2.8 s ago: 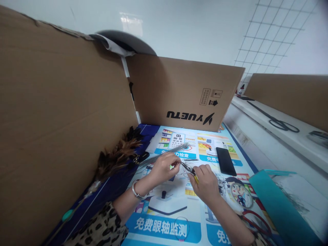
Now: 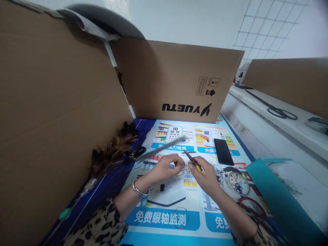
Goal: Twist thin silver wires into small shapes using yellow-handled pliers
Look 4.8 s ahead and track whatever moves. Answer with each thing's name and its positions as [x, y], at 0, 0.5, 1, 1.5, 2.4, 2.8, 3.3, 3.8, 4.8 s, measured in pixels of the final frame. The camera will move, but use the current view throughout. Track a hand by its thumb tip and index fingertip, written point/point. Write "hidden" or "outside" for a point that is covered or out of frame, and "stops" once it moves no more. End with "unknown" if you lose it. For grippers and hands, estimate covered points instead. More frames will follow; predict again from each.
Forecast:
yellow-handled pliers: [195, 164] [195, 164] [195, 163] [193, 163] [192, 163] [190, 165] [195, 162] [188, 168] [188, 169]
thin silver wire piece: [185, 166] [185, 166] [186, 166] [184, 168] [183, 169] [183, 167] [183, 166] [178, 166] [179, 168]
left hand: [182, 166]/[182, 168] [182, 165]/[181, 167] [182, 167]/[183, 169] [181, 168]/[181, 169] [180, 170]/[181, 168] [180, 167]/[181, 167] [177, 164]/[179, 166] [175, 162]/[175, 164] [176, 163]/[176, 166]
right hand: [191, 165]/[189, 163] [191, 165]/[189, 164] [191, 164]/[190, 167] [189, 165]/[188, 167] [188, 166]/[187, 167] [186, 167]/[185, 170] [190, 164]/[189, 165] [181, 176]/[184, 169] [183, 173]/[184, 170]

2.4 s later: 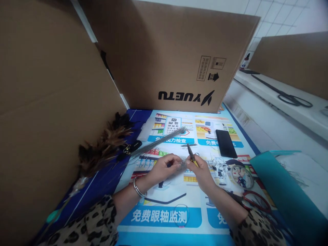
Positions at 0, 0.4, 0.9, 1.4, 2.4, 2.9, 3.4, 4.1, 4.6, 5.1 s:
yellow-handled pliers: [193, 159] [191, 161] [196, 157] [189, 163] [189, 164] [186, 163] stops
thin silver wire piece: [184, 164] [183, 163] [183, 162] [178, 162] [179, 163] [175, 161] [175, 161] [177, 164] stops
left hand: [180, 166]/[181, 163] [180, 163]/[181, 162] [177, 160]/[179, 162] [174, 157]/[175, 159] [175, 159]/[176, 161] [173, 157]/[173, 159] [173, 157]/[173, 160] [175, 160]/[175, 162] stops
right hand: [189, 161]/[188, 162] [187, 163]/[186, 165] [192, 159]/[190, 160] [181, 172]/[184, 164] [183, 168]/[184, 165] [186, 166]/[187, 160] [193, 170]/[186, 159] [181, 167]/[182, 168] stops

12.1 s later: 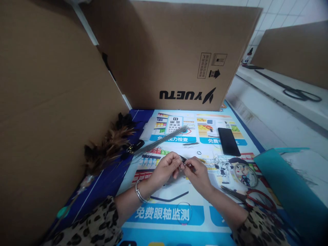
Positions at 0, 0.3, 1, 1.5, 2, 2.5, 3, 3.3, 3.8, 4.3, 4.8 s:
right hand: [187, 167]/[184, 167] [188, 168]/[185, 168] [188, 166]/[187, 167] [189, 166]/[186, 163] [188, 166]/[186, 159] [188, 164]/[188, 160] [187, 164]/[187, 161] [189, 163]/[188, 162] [189, 163]/[186, 161] [189, 159]/[186, 161] [187, 162]/[186, 160]

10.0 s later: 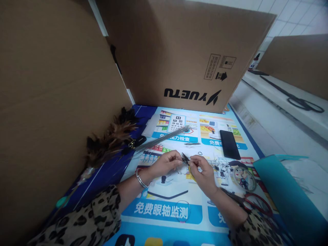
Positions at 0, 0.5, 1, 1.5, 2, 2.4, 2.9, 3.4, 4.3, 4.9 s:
right hand: [192, 164]/[191, 159] [192, 163]/[191, 158] [192, 162]/[191, 158] [187, 169]/[185, 167] [185, 170]/[183, 164] [182, 172]/[182, 160] [182, 171]/[183, 162] [185, 167]/[183, 160] [186, 166]/[184, 166] [187, 167]/[185, 168]

